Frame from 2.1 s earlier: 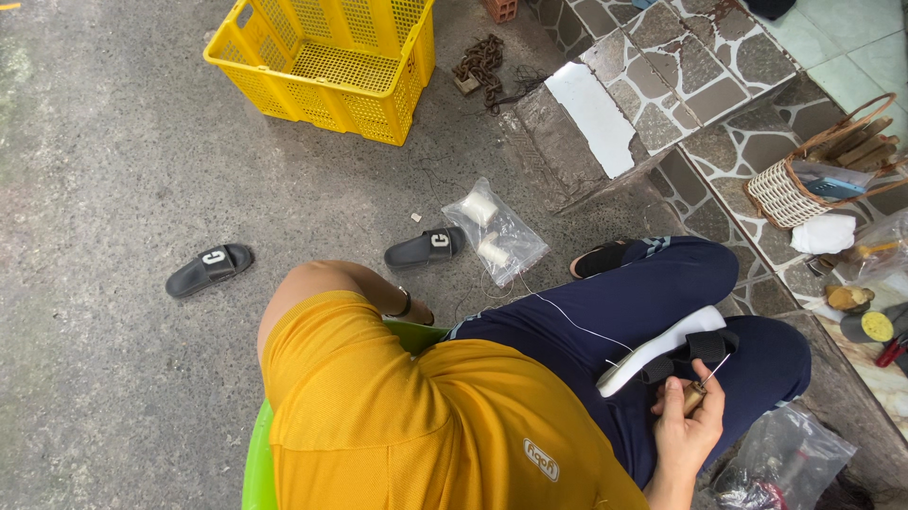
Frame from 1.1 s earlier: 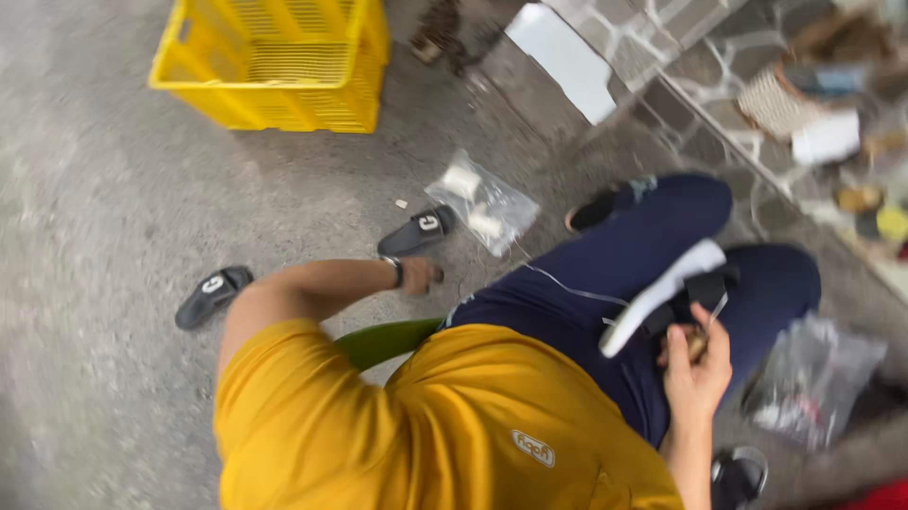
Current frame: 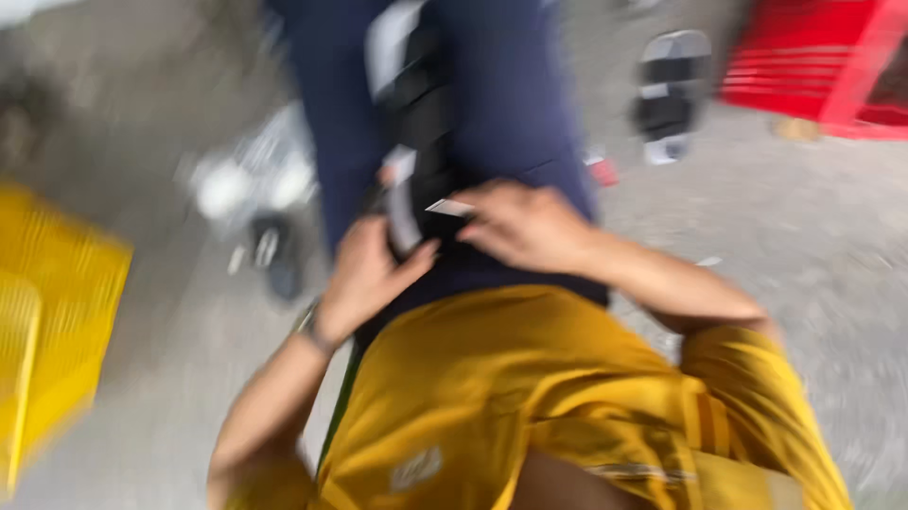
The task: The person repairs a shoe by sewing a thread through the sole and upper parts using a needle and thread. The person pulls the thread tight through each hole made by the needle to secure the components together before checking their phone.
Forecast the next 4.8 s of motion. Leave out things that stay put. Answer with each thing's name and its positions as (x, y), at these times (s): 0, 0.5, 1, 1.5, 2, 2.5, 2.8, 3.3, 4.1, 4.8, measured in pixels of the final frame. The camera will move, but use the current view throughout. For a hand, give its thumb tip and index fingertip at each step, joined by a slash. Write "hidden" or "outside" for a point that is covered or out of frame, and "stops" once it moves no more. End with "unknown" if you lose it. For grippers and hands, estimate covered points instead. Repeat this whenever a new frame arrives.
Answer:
black strap sandal with white sole: (417, 127) (391, 138) (411, 124) (402, 135) (390, 143) (405, 155) (403, 152) (393, 159) (409, 132) (400, 137)
wooden-handled sewing awl: (468, 213) (475, 205) (489, 216) (483, 250) (438, 232) (428, 207) (424, 206) (430, 208) (452, 205) (470, 202)
white sewing thread: (368, 237) (355, 253) (370, 227) (362, 240) (327, 253) (347, 236) (347, 233) (324, 240) (287, 251) (287, 251)
left hand: (433, 249)/(401, 237) (408, 190)/(396, 162) (423, 175)/(446, 147) (431, 191)/(439, 159) (406, 172)/(404, 141) (392, 165)/(378, 147) (389, 164)/(378, 146) (377, 204)/(355, 145) (454, 255)/(399, 164) (453, 243)/(397, 179)
right hand: (466, 237)/(453, 199) (473, 231)/(461, 197) (481, 236)/(470, 199) (481, 268)/(462, 226) (460, 250)/(438, 220) (444, 225)/(435, 201) (440, 221)/(431, 199) (437, 223)/(435, 204) (473, 214)/(456, 183) (480, 212)/(451, 187)

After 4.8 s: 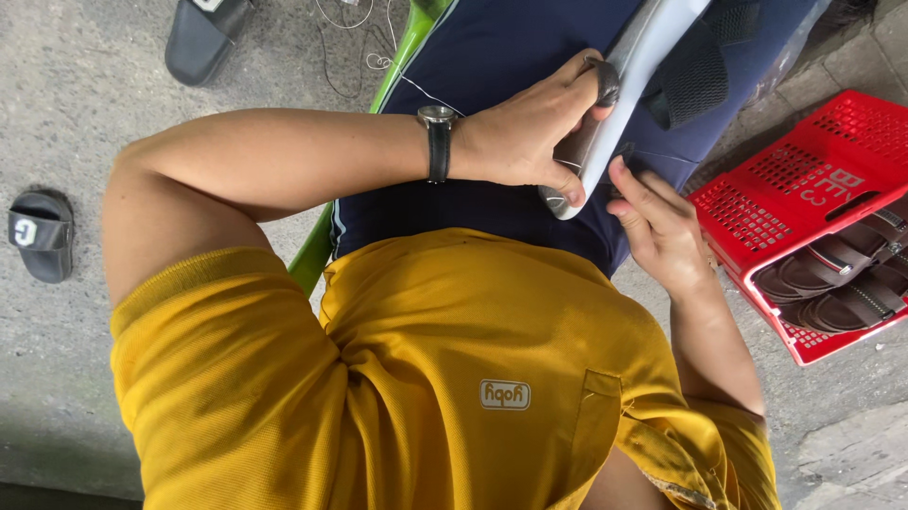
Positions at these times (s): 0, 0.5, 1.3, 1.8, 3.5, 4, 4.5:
black strap sandal with white sole: (638, 85) (637, 81) (641, 101) (654, 102) (654, 60) (653, 86) (667, 54)
wooden-handled sewing awl: (619, 191) (607, 183) (615, 192) (624, 202) hidden hidden (651, 227)
white sewing thread: (423, 91) (423, 91) (581, 171) (501, 96) (489, 85) (454, 78) (552, 190)
left hand: (579, 216)/(595, 119) (575, 223)/(597, 110) (569, 185)/(583, 128) (608, 198)/(602, 175) (585, 185)/(626, 116) (589, 201)/(625, 98) (611, 98)/(582, 127)
right hand: (616, 205)/(615, 165) (596, 194)/(617, 161) (604, 208)/(621, 177) (651, 241)/(642, 199) unknown

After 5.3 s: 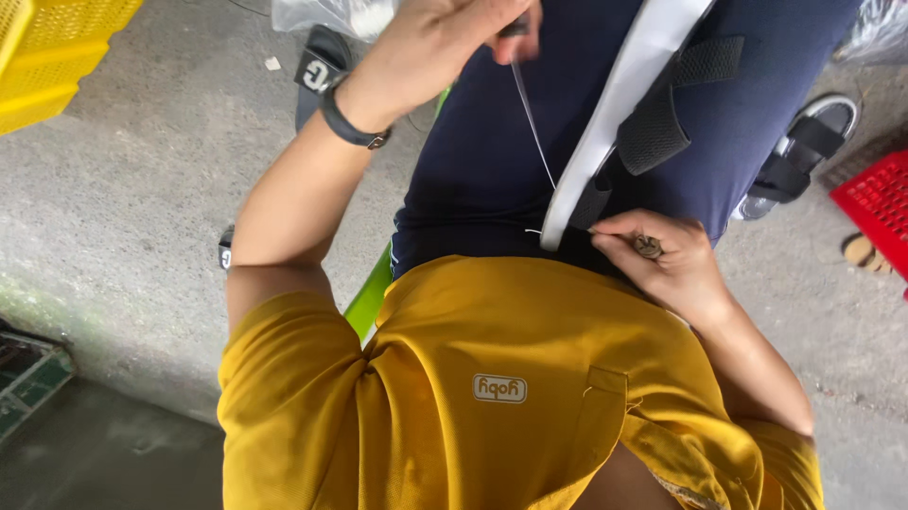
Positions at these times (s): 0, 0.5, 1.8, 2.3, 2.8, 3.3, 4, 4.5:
black strap sandal with white sole: (631, 106) (636, 86) (629, 103) (625, 106) (617, 110) (634, 118) (635, 77) (638, 122)
wooden-handled sewing awl: (645, 245) (666, 202) (645, 190) (666, 186) (692, 182) (723, 177) (756, 172) (706, 124)
white sewing thread: (535, 135) (492, 112) (492, 112) (492, 112) (492, 112) hidden hidden hidden
left hand: outside/(495, 53) (584, 247)/(602, 132) (588, 244)/(589, 130) (581, 231)/(589, 123) (582, 227)/(584, 115) (616, 200)/(626, 92) (580, 124)/(602, 43) (591, 180)/(611, 100)
right hand: (600, 239)/(598, 231) (616, 205)/(631, 159) (606, 240)/(596, 231) (762, 177)/(824, 100) (829, 215)/(842, 193) (671, 169)/(736, 91) (723, 191)/(773, 119) (698, 139)/(686, 97)

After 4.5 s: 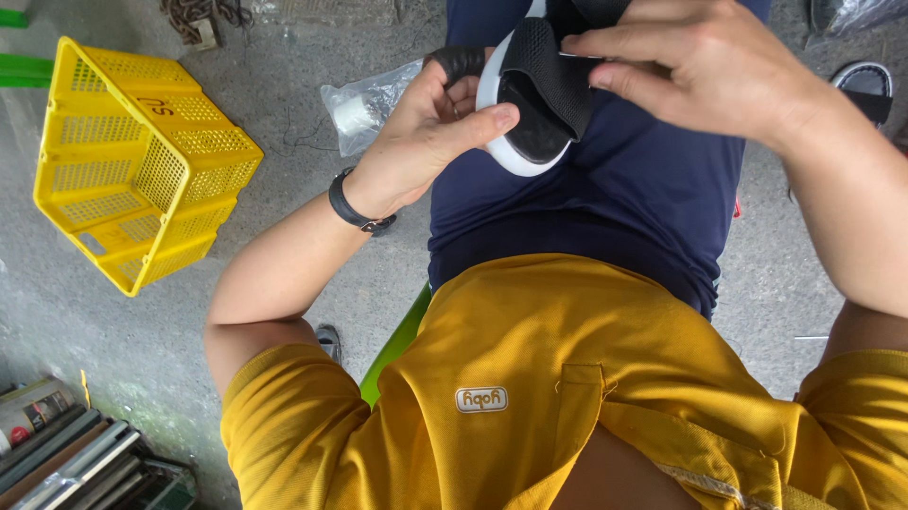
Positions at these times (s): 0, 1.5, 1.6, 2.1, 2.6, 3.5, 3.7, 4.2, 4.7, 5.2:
black strap sandal with white sole: (546, 78) (544, 98) (533, 99) (653, 139) (564, 89) (548, 83) (575, 100) (590, 103) (571, 92) (565, 87)
wooden-handled sewing awl: (596, 60) (547, 141) (541, 157) (544, 228) (574, 194) (549, 208) (557, 178) (563, 173) (569, 167) (540, 154)
left hand: (507, 116)/(504, 59) (485, 201)/(455, 178) (480, 205)/(457, 153) (495, 175)/(481, 112) (515, 181)/(494, 107) (533, 151)/(536, 132) (526, 146)/(532, 141) (527, 152)/(532, 152) stops
right hand: (596, 72)/(571, 46) (561, 163)/(544, 132) (559, 178)/(540, 140) (530, 244)/(528, 192) (556, 209)/(565, 144) (545, 217)/(535, 166) (579, 192)/(564, 167) (618, 195)/(551, 162) (602, 188)/(550, 152) (596, 182)/(549, 147)

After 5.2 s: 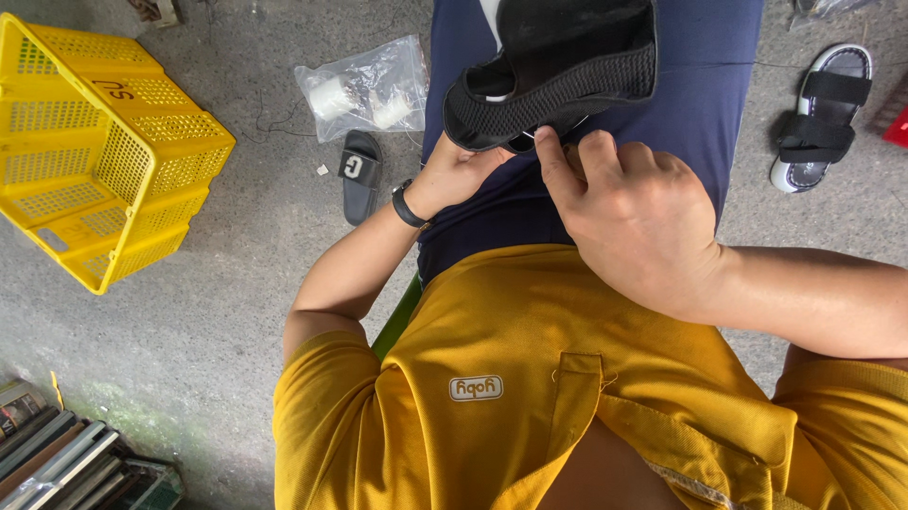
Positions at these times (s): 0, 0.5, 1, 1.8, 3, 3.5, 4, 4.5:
black strap sandal with white sole: (560, 68) (547, 63) (556, 79) (591, 68) (553, 36) (555, 42) (569, 20) (590, 32)
wooden-handled sewing awl: (539, 140) (572, 149) (601, 156) (602, 158) hidden hidden hidden hidden
white sewing thread: hidden (420, 160) (420, 160) (420, 160) (478, 153) (484, 151) hidden hidden
left hand: (519, 142)/(525, 141) (514, 179)/(491, 157) (528, 186)/(517, 75) (564, 205)/(548, 73) (458, 169)/(476, 147) (486, 166)/(474, 145) (572, 161)/(571, 97) (610, 105)/(582, 113)
right hand: (598, 169)/(548, 133) (563, 167)/(539, 131) (597, 175)/(574, 122) (592, 166)/(592, 132) (557, 145)/(555, 125) (551, 162)/(549, 114) (645, 132)/(583, 99) (664, 132)/(613, 96)

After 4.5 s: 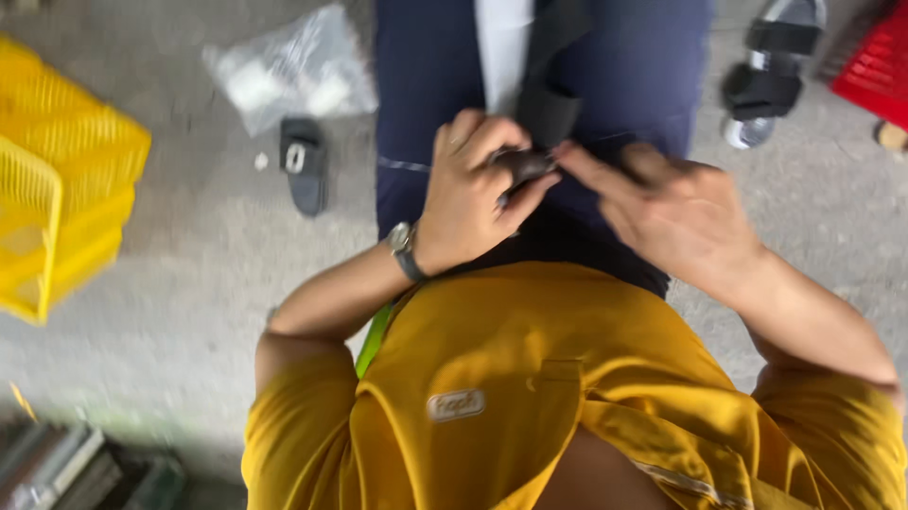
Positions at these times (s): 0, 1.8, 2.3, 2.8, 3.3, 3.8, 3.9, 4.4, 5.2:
black strap sandal with white sole: (525, 78) (520, 93) (504, 75) (504, 75) (501, 95) stops
wooden-handled sewing awl: hidden hidden (641, 217) (672, 166) (526, 177) (527, 176) (532, 175) (514, 176) (508, 174)
white sewing thread: hidden (472, 184) (460, 146) (391, 164) stops
left hand: (551, 171)/(524, 175) (478, 203)/(438, 214) (396, 61)/(448, 87) (450, 100)/(334, 44) (505, 217)/(466, 127) (510, 214)/(469, 116) (502, 207)/(469, 127) (476, 207)/(464, 169) (478, 211)/(470, 171)
right hand: (606, 189)/(554, 156) (698, 147)/(746, 53) (618, 192)/(583, 188) (636, 180)/(633, 156) (554, 196)/(531, 166) (556, 205)/(534, 167) (560, 204)/(539, 170) (560, 194)/(523, 175) (545, 204)/(519, 174)

